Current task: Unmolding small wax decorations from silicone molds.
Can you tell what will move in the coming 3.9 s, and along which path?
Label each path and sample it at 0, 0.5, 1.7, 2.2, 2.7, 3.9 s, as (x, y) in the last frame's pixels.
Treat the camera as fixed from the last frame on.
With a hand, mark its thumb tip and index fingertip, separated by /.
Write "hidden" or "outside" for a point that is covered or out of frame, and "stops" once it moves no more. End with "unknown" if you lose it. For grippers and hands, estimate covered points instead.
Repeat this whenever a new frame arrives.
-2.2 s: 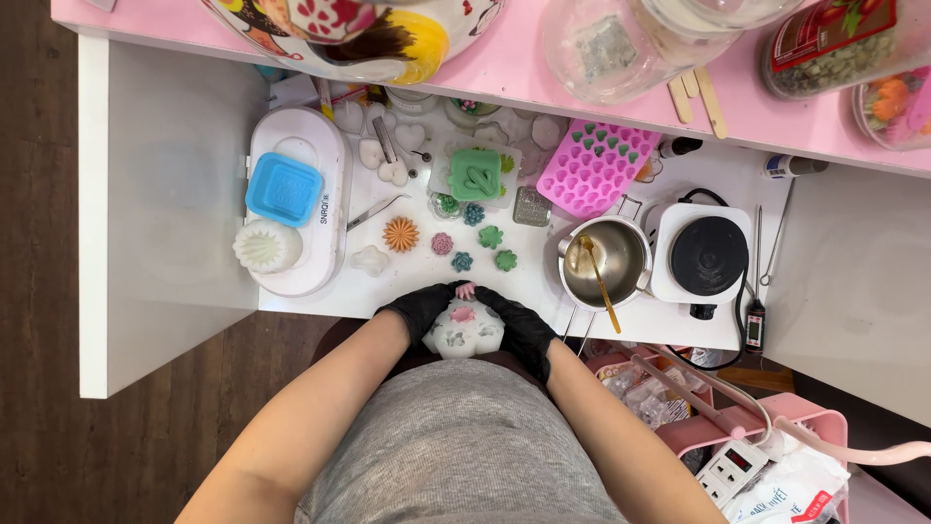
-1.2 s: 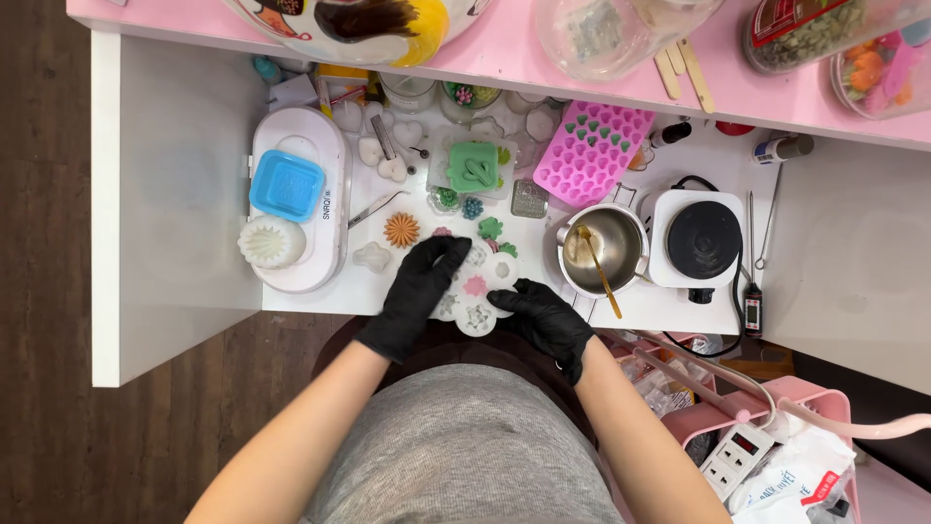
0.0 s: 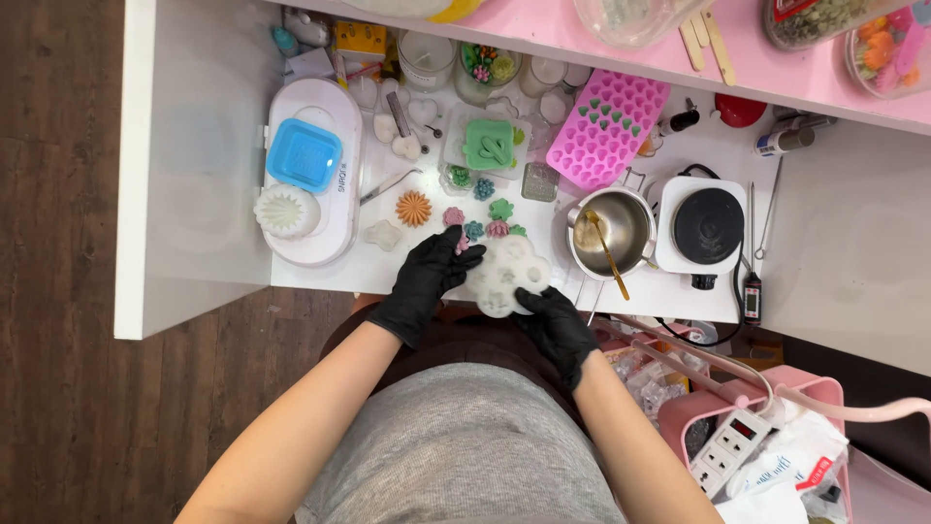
white flower-shaped silicone mold: (508, 275) (522, 262) (539, 220) (364, 165) (273, 116) (267, 115)
pink wax succulent: (463, 242) hidden (415, 230) stops
green square silicone mold: (489, 144) (489, 144) (489, 144) (489, 144) (489, 144) (398, 278)
left hand: (461, 237)/(474, 241) (446, 229)/(425, 232) (483, 256)/(472, 258) (436, 261)/(426, 272) (402, 271)/(397, 281) (378, 306)/(379, 311)
right hand: (521, 291)/(515, 279) (546, 282)/(543, 263) (546, 247)/(557, 228) (446, 191)/(468, 155) (369, 158)/(389, 123) (416, 299)/(394, 258)

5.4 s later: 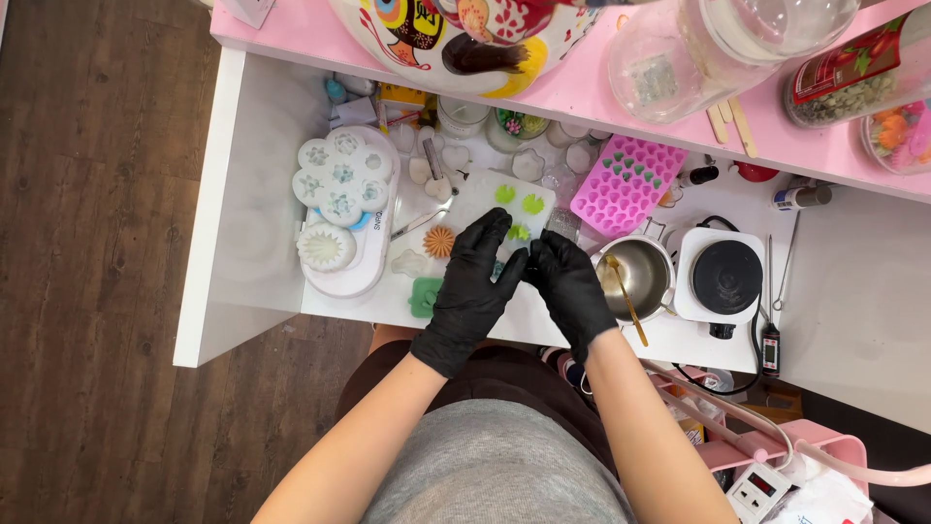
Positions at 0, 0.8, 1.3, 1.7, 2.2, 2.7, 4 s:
translucent rectangular silicone mold: (499, 215) (536, 241) (535, 262) (551, 271) (539, 267) (545, 263) (555, 275)
lime green wax leaf: hidden hidden (515, 265) (505, 259) (491, 250) (475, 238) (475, 238)
lime green wax leaf: (519, 231) (527, 252) (535, 266) (540, 274) (525, 277) (528, 270) (493, 259)
lime green wax leaf: (505, 194) (530, 219) (524, 243) (550, 251) (540, 248) (559, 256) (560, 260)
lime green wax leaf: (532, 204) (549, 232) (546, 248) (572, 257) (571, 261) (577, 286) (581, 278)
left hand: (520, 259)/(509, 221) (523, 266)/(519, 239) (497, 264)/(504, 255) (474, 253)/(474, 252) (494, 261)/(490, 240) (525, 291)/(518, 256) (482, 259)/(487, 255)
right hand: (536, 253)/(532, 243) (551, 283)/(552, 266) (550, 290)/(548, 281) (577, 298)/(576, 287) (577, 302)/(566, 287) (551, 297)/(551, 271) (557, 298)/(561, 281)

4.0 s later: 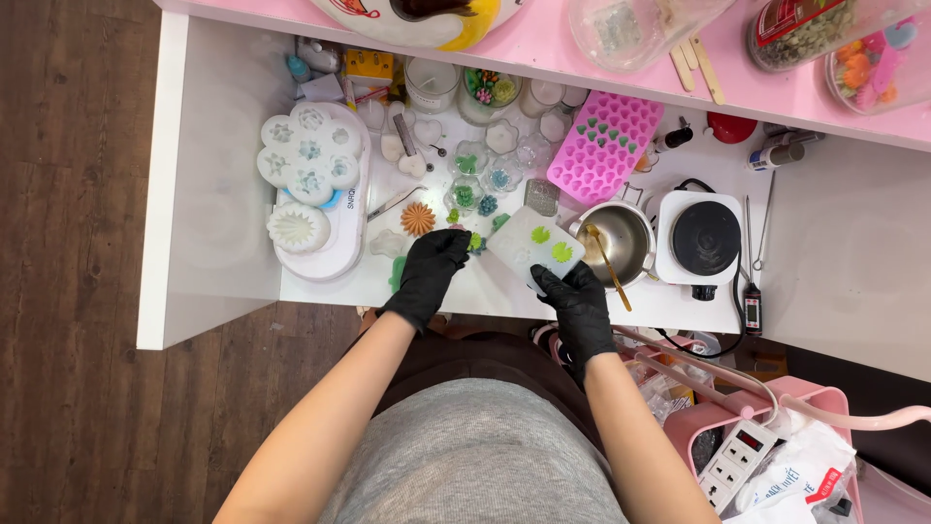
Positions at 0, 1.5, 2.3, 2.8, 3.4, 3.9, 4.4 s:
translucent rectangular silicone mold: (534, 249) (508, 280) (508, 279) (514, 287) (510, 298) (533, 275) (481, 288)
lime green wax leaf: (474, 240) hidden hidden (444, 257) stops
lime green wax leaf: (540, 234) (490, 254) (434, 216) stops
lime green wax leaf: (561, 252) (527, 264) (527, 259) (519, 266) (462, 232) (449, 218) (449, 218)
left hand: (464, 240)/(468, 236) (484, 256)/(484, 253) (485, 232)/(484, 212) (529, 286)/(515, 255) (460, 236)/(464, 228) (443, 218)/(434, 225) (412, 287)/(412, 270)
right hand: (539, 274)/(543, 257) (527, 279)/(519, 268) (535, 279)/(537, 268) (542, 291)/(542, 272) (543, 298)/(541, 287) (569, 286)/(561, 276) (529, 282)/(527, 273)

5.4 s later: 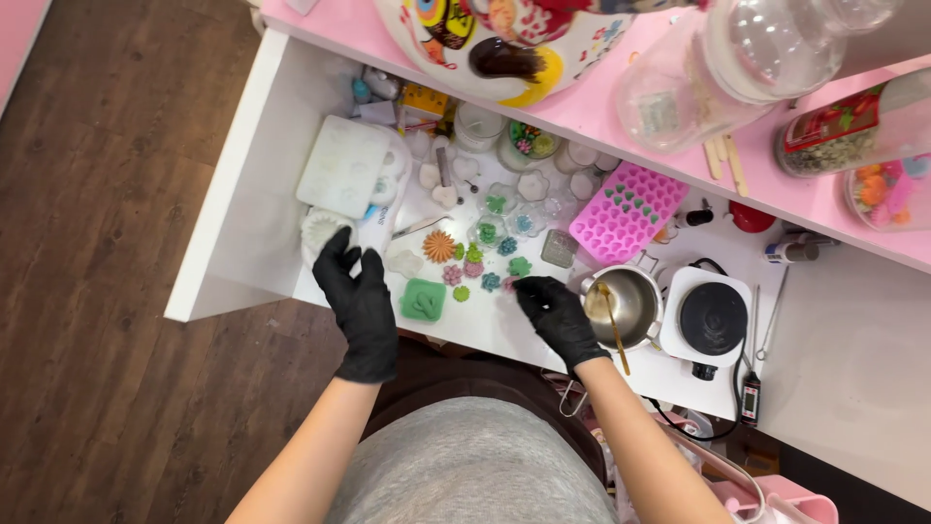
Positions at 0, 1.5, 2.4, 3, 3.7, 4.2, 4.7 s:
pink silicone heart mold: (627, 213) (535, 278) (505, 349) (526, 317) (523, 316) (537, 311) (511, 321)
small green wax heart: hidden hidden (510, 294) (409, 260) (456, 222) (449, 226) (449, 226)
small green wax heart: hidden hidden hidden hidden hidden (527, 295) (462, 238)
left hand: (368, 256)/(337, 236) (496, 289)/(498, 263) (518, 305)/(513, 290) (415, 264)/(412, 249) (464, 226)/(463, 205) (544, 315)/(534, 281) (472, 243)/(464, 235)
right hand: (523, 295)/(521, 282) (565, 291)/(562, 285) (524, 331)/(526, 314) (551, 320)/(547, 308) (544, 317)/(535, 309) (540, 313)/(537, 296) (531, 316)/(525, 304)

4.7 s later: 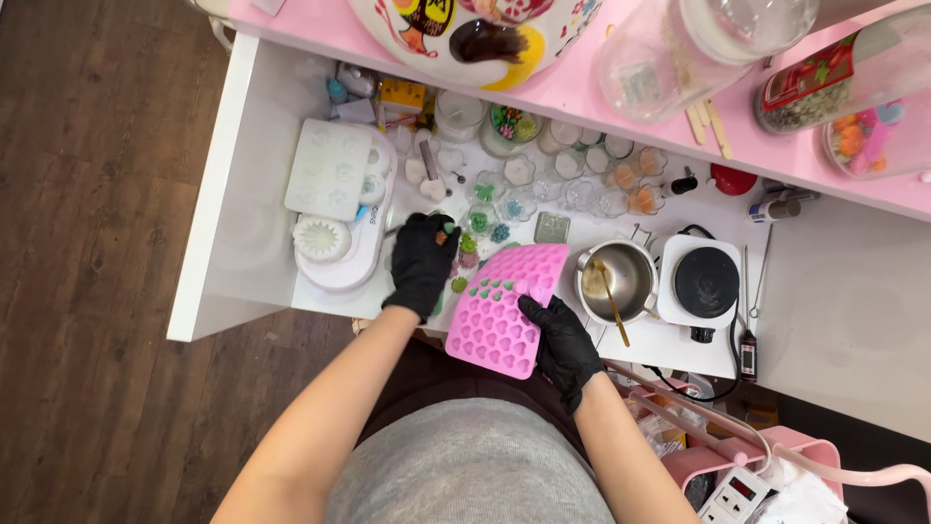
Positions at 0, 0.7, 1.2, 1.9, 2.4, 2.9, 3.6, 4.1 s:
pink silicone heart mold: (505, 307) (520, 288) (504, 290) (527, 285) (512, 298) (526, 289) (538, 306) (523, 317)
small green wax heart: hidden (504, 275) (455, 233) hidden hidden hidden hidden hidden
small green wax heart: hidden hidden hidden (506, 274) (456, 239) hidden hidden hidden
left hand: (459, 233)/(450, 226) (518, 287)/(513, 263) (470, 242)/(461, 237) (519, 285)/(511, 259) (474, 245)/(466, 234) (509, 264)/(504, 242) (540, 290)/(534, 265) (509, 263)/(502, 260)
right hand: (525, 300)/(517, 288) (522, 295)/(518, 281) (518, 301)/(512, 288) (521, 295)/(527, 275) (521, 299)/(523, 279) (529, 295)/(534, 271) (536, 310)/(535, 289) (526, 312)/(527, 289)

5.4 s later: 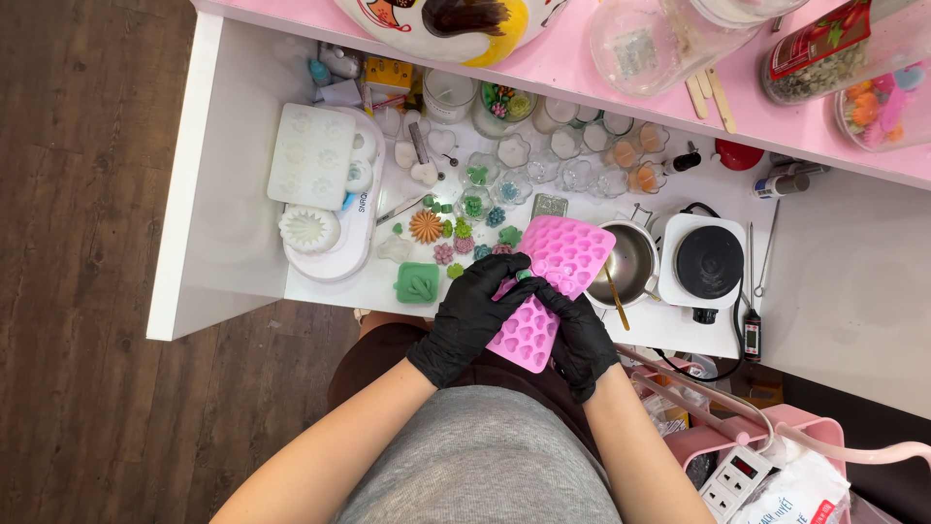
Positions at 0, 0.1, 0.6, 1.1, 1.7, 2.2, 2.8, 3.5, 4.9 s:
pink silicone heart mold: (545, 288) (546, 290) (528, 289) (528, 292) (538, 287) (536, 302) (515, 303) (522, 304) (523, 291)
small green wax heart: (522, 274) (523, 275) (502, 255) hidden hidden hidden hidden hidden hidden
small green wax heart: hidden hidden hidden (516, 279) (513, 277) (511, 275) (433, 217) hidden hidden
left hand: (530, 290)/(526, 261) (530, 292)/(526, 263) (511, 265)/(505, 250) (443, 206)/(431, 195) (517, 287)/(515, 253) (522, 290)/(522, 257) (443, 215)/(434, 200) (512, 287)/(503, 258) (487, 231)/(487, 251)
right hand: (543, 289)/(542, 266) (543, 291)/(542, 269) (540, 286)/(536, 270) (541, 289)/(531, 272) (538, 285)/(539, 263) (542, 289)/(538, 272) (526, 289)/(517, 279) (528, 292)/(523, 275) (531, 280)/(524, 266)

